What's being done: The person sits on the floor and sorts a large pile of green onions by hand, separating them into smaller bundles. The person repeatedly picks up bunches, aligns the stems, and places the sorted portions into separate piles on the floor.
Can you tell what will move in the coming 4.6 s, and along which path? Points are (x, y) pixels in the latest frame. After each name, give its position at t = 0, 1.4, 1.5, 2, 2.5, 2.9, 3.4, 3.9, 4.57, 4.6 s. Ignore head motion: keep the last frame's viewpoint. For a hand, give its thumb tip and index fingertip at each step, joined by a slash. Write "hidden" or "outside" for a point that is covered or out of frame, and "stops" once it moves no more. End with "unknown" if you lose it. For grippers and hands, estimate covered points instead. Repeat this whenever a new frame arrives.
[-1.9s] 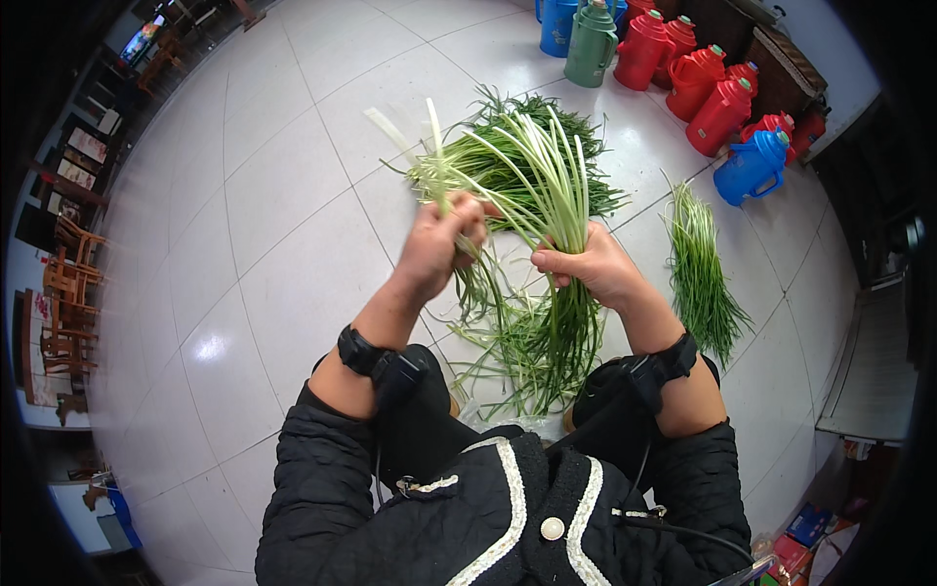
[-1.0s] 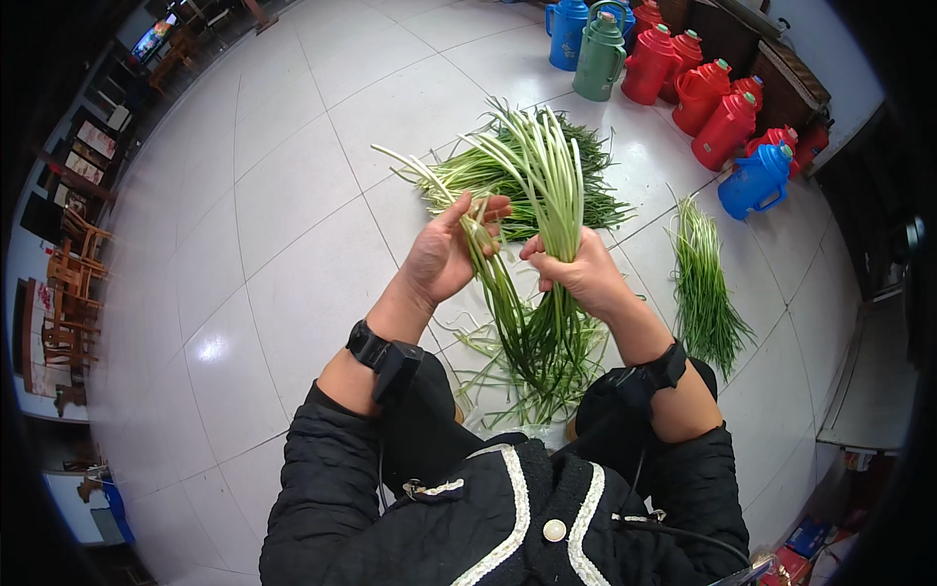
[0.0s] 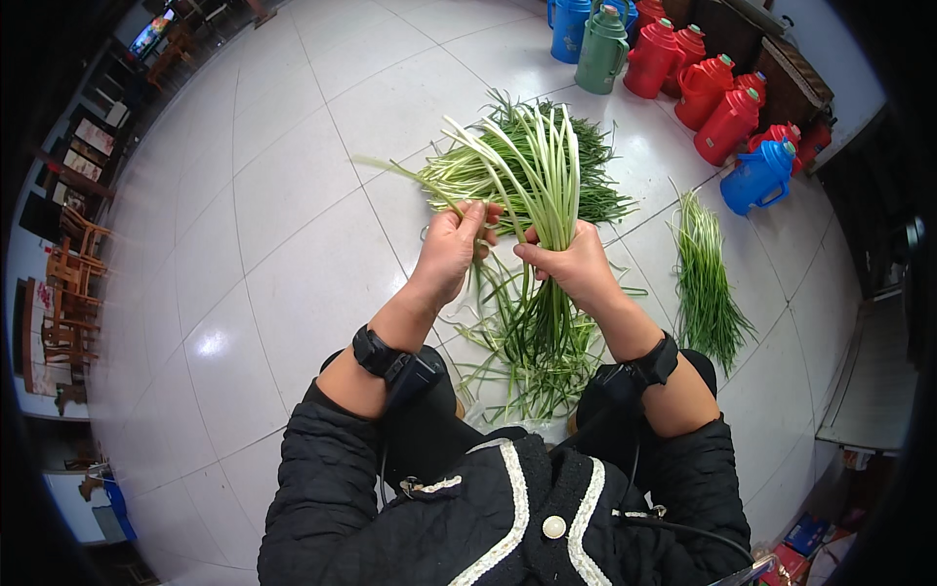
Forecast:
bunch of green onions: (553, 246) (606, 241) (600, 244) (550, 245) (558, 246) stops
few loose green onion stalks: (471, 227) (410, 204) (442, 212) hidden hidden hidden hidden hidden hidden hidden
left hand: (487, 206)/(502, 212) (390, 168)/(420, 163) (423, 176)/(458, 172) (510, 210)/(544, 216) (518, 230)/(518, 233) (510, 234)/(505, 236) (514, 243)/(511, 247) (518, 237)/(519, 235) (509, 220)/(508, 219) (512, 222)/(510, 221)
right hand: (517, 249)/(524, 240) (584, 226)/(579, 221) (574, 223)/(569, 221) (518, 247)/(521, 237) (525, 246)/(523, 237) (531, 247)/(529, 238) stops

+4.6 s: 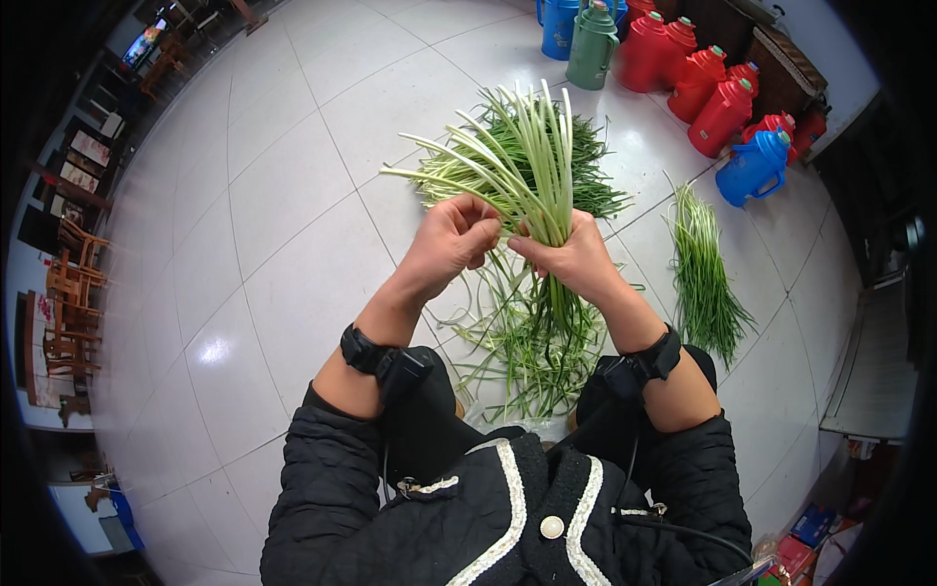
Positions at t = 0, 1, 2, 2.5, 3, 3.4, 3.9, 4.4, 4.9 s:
bunch of green onions: (550, 240) (615, 219) (658, 203) (570, 243) (570, 254) (568, 253) (568, 257) (608, 232) (658, 229)
left hand: (500, 221)/(499, 221) (312, 171)/(315, 173) (462, 274)/(465, 261) (537, 223)/(540, 223) (530, 228)/(538, 229) (529, 233)/(533, 238) (535, 239)/(539, 243) (410, 169)/(417, 172) (493, 333)/(494, 337)
right hand: (517, 240)/(525, 237) (590, 193)/(594, 197) (642, 176)/(634, 176) (541, 240)/(532, 234) (550, 240)/(539, 241) (543, 252)/(531, 248) (543, 255)/(536, 254) (577, 234)/(580, 238) (637, 210)/(642, 216)

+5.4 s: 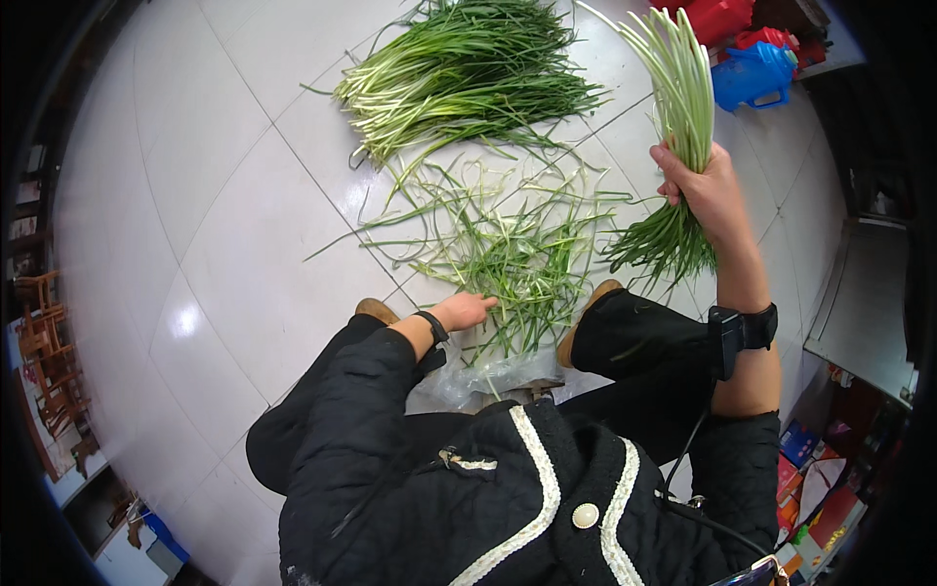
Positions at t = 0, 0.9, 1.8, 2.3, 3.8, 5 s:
bunch of green onions: (690, 170) (580, 183) (574, 177) (573, 193) (601, 211) (599, 218)
left hand: (476, 317)/(474, 317) (528, 218)/(524, 212) (515, 185)/(515, 193) (511, 190)/(518, 196) (542, 190)/(556, 184) (455, 156)/(463, 192)
right hand: (655, 149)/(661, 156) (553, 200)/(541, 170) (538, 204)/(544, 192) (536, 222)/(541, 205) (576, 224)/(547, 199) (577, 234)/(562, 225)

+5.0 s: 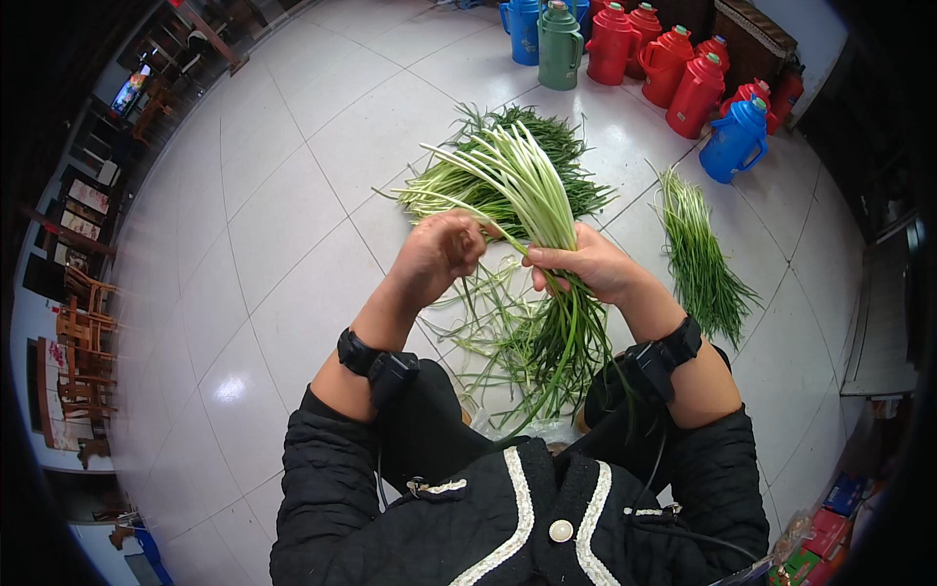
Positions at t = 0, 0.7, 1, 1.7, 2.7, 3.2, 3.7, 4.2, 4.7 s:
bunch of green onions: (559, 256) (598, 251) (598, 247) (528, 277) (614, 225) (773, 224) (700, 248) (700, 248) (707, 238)
left hand: (463, 217)/(467, 235) (310, 195)/(316, 200) (413, 211)/(418, 232) (503, 220)/(517, 212) (556, 302)/(562, 312) (491, 284)/(496, 296) (467, 317)/(468, 315) (468, 323)/(457, 296) (513, 341)/(524, 317)
right hand: (531, 256)/(528, 257) (571, 247)/(568, 247) (576, 235)/(568, 236) (517, 298)/(515, 301) (663, 148)/(658, 151) (800, 171)/(799, 178) (718, 216)/(728, 209) (690, 259)/(718, 235) (702, 235)/(714, 229)

